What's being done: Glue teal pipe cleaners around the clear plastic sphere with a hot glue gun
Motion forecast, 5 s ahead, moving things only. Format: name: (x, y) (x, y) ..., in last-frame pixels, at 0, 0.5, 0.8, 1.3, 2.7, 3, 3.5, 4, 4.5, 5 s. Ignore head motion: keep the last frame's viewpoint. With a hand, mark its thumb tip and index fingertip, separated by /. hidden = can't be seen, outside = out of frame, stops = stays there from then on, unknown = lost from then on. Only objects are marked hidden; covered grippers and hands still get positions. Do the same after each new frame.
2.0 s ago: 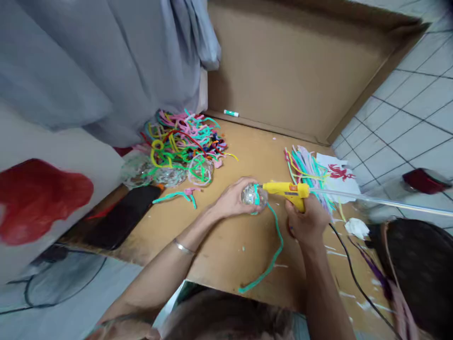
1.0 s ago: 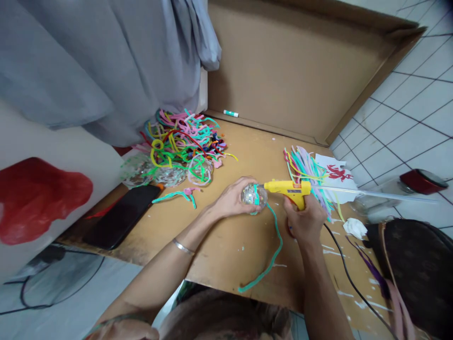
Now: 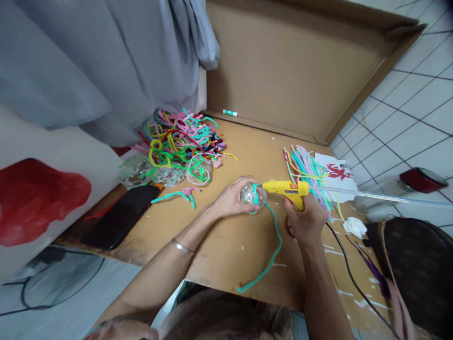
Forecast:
yellow hot glue gun: (290, 190) (290, 191) (291, 191) (290, 191) (291, 190) (301, 186) (303, 190) (299, 197) stops
long teal pipe cleaner: (278, 250) (278, 250) (278, 250) (278, 250) (278, 250) (278, 250) (278, 250) (278, 250) (272, 260) (284, 256)
left hand: (247, 211)/(247, 186) (247, 211)/(247, 186) (247, 211)/(247, 186) (247, 210)/(247, 185) (247, 210)/(247, 186) (247, 211)/(246, 185) (246, 208)/(244, 186) (241, 196)/(236, 176) (243, 200)/(238, 179) (246, 206)/(243, 184)
right hand: (279, 199)/(282, 201) (279, 199)/(283, 202) (280, 199)/(283, 202) (278, 199)/(282, 200) (279, 199)/(282, 202) (282, 196)/(289, 200) (288, 196)/(289, 199) (273, 200)/(269, 200) (258, 211)/(253, 211) (271, 204)/(265, 205)

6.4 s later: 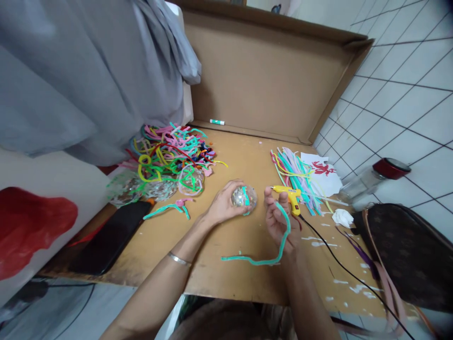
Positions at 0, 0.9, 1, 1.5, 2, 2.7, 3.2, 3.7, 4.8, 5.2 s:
long teal pipe cleaner: (279, 259) hidden hidden hidden (228, 318) (277, 252) (298, 258) (305, 222) (282, 221) (276, 230)
right hand: (262, 215)/(270, 198) (207, 292)/(212, 275) (244, 266)/(240, 272) (220, 319)/(211, 314) (224, 321)/(208, 316) (252, 204)/(252, 191) (257, 205)/(253, 200) (250, 198)/(257, 202) (244, 199)/(244, 201) (242, 203)/(241, 206)

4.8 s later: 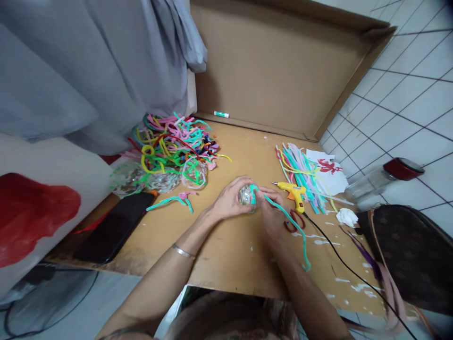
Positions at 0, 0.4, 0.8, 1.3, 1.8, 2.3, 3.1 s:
long teal pipe cleaner: (291, 219) (284, 229) (285, 230) (285, 231) stops

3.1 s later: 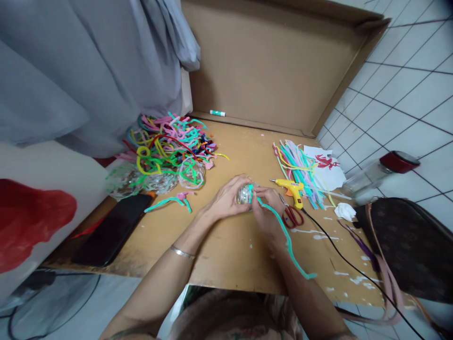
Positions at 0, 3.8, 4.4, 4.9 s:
long teal pipe cleaner: (285, 230) hidden (292, 233) (290, 221)
red-handled scissors: (291, 214) (291, 214) (291, 214) (285, 206)

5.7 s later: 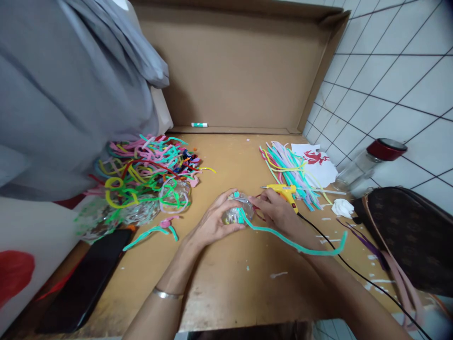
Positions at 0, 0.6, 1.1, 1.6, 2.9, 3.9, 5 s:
long teal pipe cleaner: (297, 246) (300, 252) (291, 257) (283, 249) (300, 224) (291, 229) (282, 245)
red-handled scissors: (256, 205) (256, 206) (271, 214) (283, 226) stops
left hand: (232, 228)/(230, 208) (232, 228)/(230, 209) (234, 229)/(231, 208) (234, 227)/(229, 203) (236, 225)/(234, 201) (235, 225)/(232, 198) (233, 223)/(230, 197)
right hand: (249, 208)/(236, 202) (245, 209)/(237, 204) (262, 218)/(257, 217) (237, 222)/(228, 220) (240, 217)/(233, 214) (236, 216)/(231, 212) (236, 220)/(230, 219)

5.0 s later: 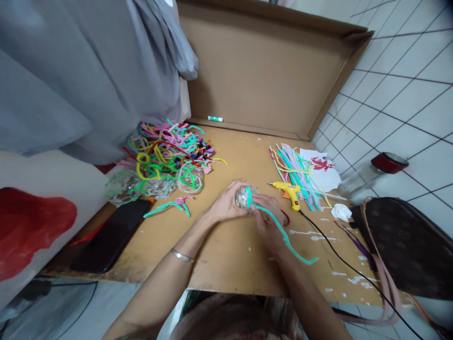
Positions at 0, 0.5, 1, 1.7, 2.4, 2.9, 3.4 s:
yellow hot glue gun: (290, 190) (290, 190) (290, 190) (294, 188) (283, 185) (278, 182) (278, 180)
long teal pipe cleaner: (283, 231) (284, 214) (286, 213) (291, 202) (303, 198) (298, 189) (300, 192)
red-handled scissors: (285, 217) (273, 213) stops
right hand: (244, 207)/(239, 205) (262, 212)/(261, 213) unknown

